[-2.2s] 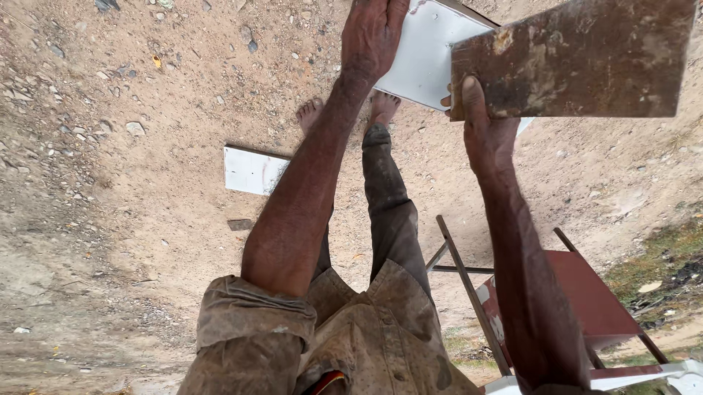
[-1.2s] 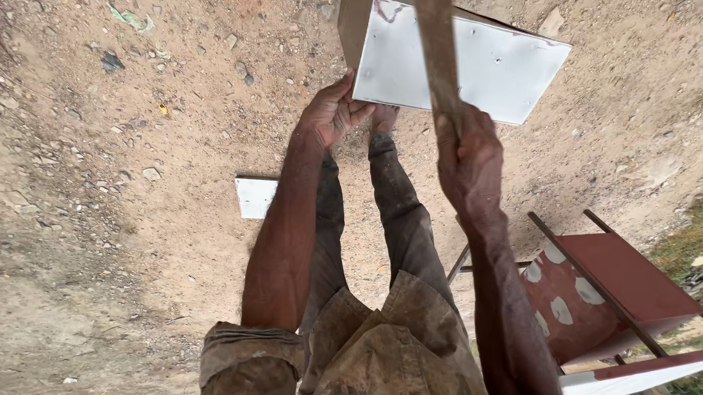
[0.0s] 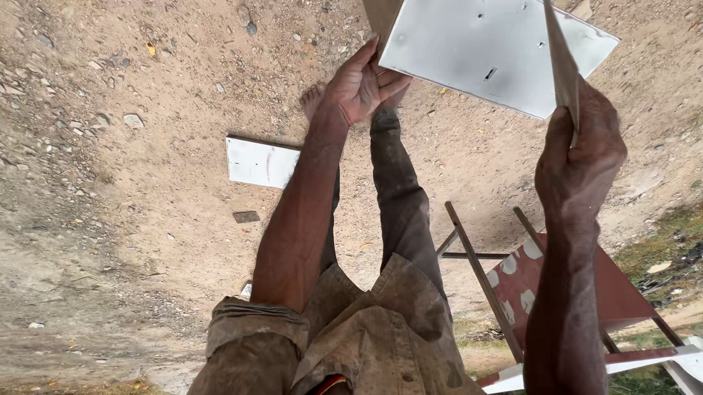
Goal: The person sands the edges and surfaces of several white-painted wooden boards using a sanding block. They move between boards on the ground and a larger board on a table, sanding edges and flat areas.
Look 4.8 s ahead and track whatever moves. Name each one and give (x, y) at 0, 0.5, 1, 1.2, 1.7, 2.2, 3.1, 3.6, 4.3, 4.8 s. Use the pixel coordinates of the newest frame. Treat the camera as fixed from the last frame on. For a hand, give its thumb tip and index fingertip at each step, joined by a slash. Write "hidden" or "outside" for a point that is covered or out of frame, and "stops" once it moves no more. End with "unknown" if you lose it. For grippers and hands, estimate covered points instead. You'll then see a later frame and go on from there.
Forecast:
rusty flat metal scraper plate: (562, 66) (461, 133) (482, 170) (486, 175) (479, 220) (608, 258) outside outside outside outside
left hand: (371, 40)/(390, 43) (367, 45)/(384, 46) (366, 36)/(381, 35) (363, 31)/(372, 35) (271, 130)/(270, 134) (321, 99)/(315, 91) outside unknown
right hand: (561, 110)/(559, 93) (498, 138)/(493, 120) (490, 191)/(487, 182) (494, 200)/(493, 188) (474, 223)/(483, 213) (601, 260)/(607, 254) outside outside outside outside

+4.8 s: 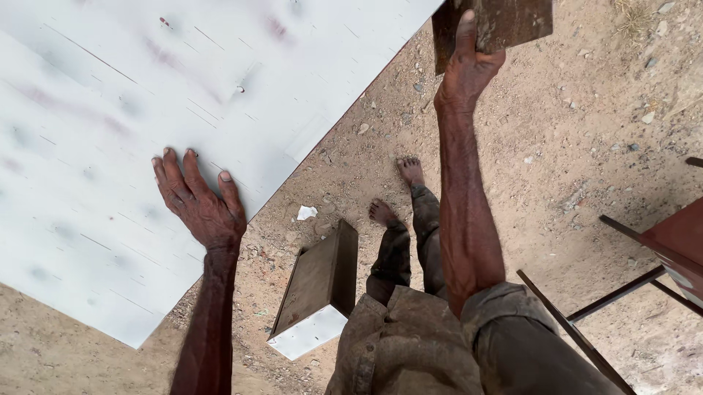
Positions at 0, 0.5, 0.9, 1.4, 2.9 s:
rusty flat metal scraper plate: (492, 24) (429, 111) (444, 15) (280, 215) outside
left hand: (219, 172)/(188, 154) (216, 172)/(184, 152) (212, 179)/(181, 157) (215, 173)/(184, 153) outside
right hand: (462, 29)/(471, 47) (404, 135)/(399, 142) outside/(457, 26) (301, 213)/(294, 199) outside

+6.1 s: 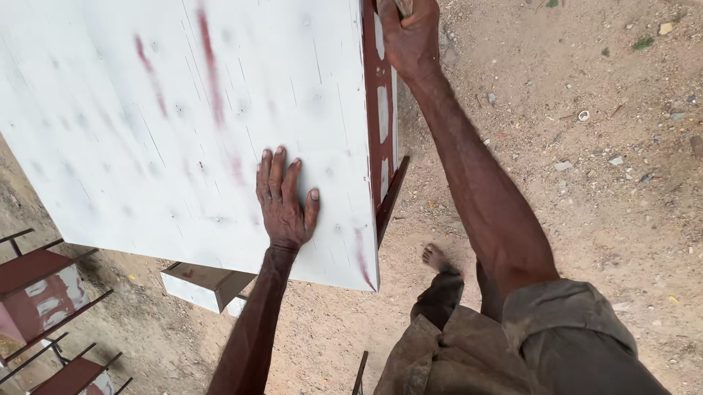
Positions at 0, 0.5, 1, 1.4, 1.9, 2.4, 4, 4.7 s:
rusty flat metal scraper plate: (404, 7) (403, 65) (423, 275) (390, 231) (394, 9) (391, 2) (499, 281) (602, 234)
right hand: (387, 22)/(387, 2) (392, 79)/(384, 69) (432, 297)/(431, 291) (408, 249)/(403, 233) (408, 29)/(409, 7) outside (489, 299)/(490, 298) (596, 244)/(625, 252)

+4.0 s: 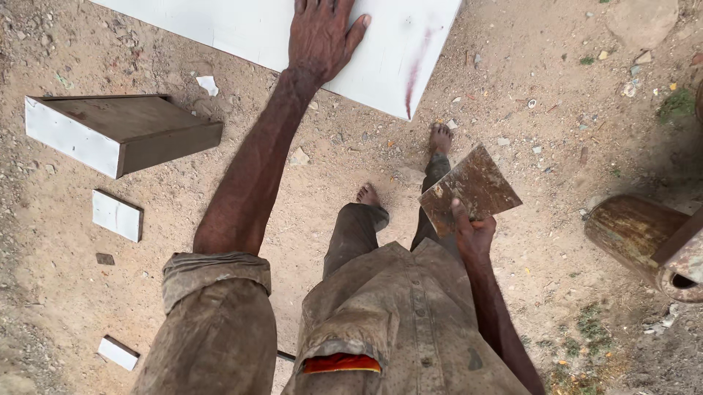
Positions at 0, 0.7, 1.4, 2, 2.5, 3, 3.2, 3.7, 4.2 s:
rusty flat metal scraper plate: (470, 191) (580, 147) outside outside outside outside outside outside outside
left hand: (354, 25)/outside (347, 36)/outside (342, 72)/(299, 34) outside outside outside outside outside outside
right hand: (457, 205)/(455, 208) (573, 154)/(589, 165) outside outside outside outside outside outside outside

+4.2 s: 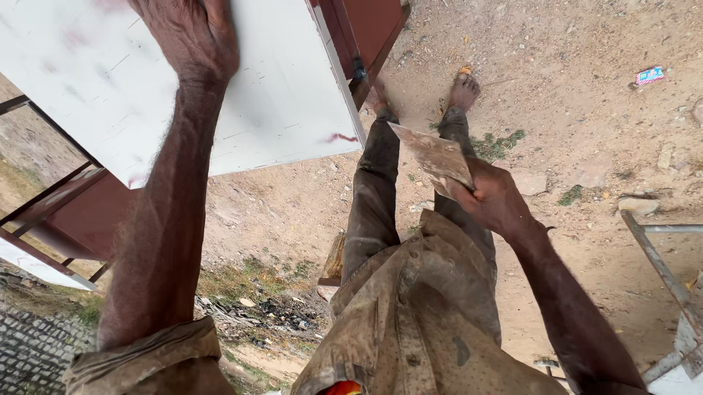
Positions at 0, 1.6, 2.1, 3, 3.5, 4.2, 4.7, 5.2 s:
rusty flat metal scraper plate: (433, 158) (414, 141) outside (334, 71) (314, 21) outside hidden hidden
right hand: (447, 180)/(446, 169) (450, 161)/(439, 148) outside (387, 48)/(345, 13) outside outside unknown

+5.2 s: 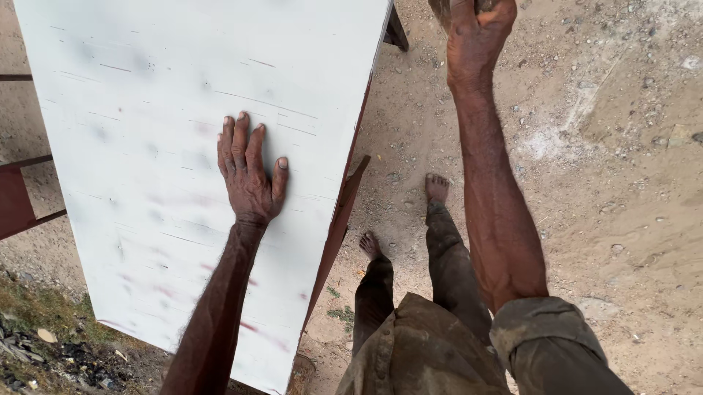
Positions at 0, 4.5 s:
rusty flat metal scraper plate: (450, 10) (385, 305)
left hand: (282, 156)/(259, 125) (268, 213)/(244, 193)
right hand: outside (378, 319)/(378, 318)

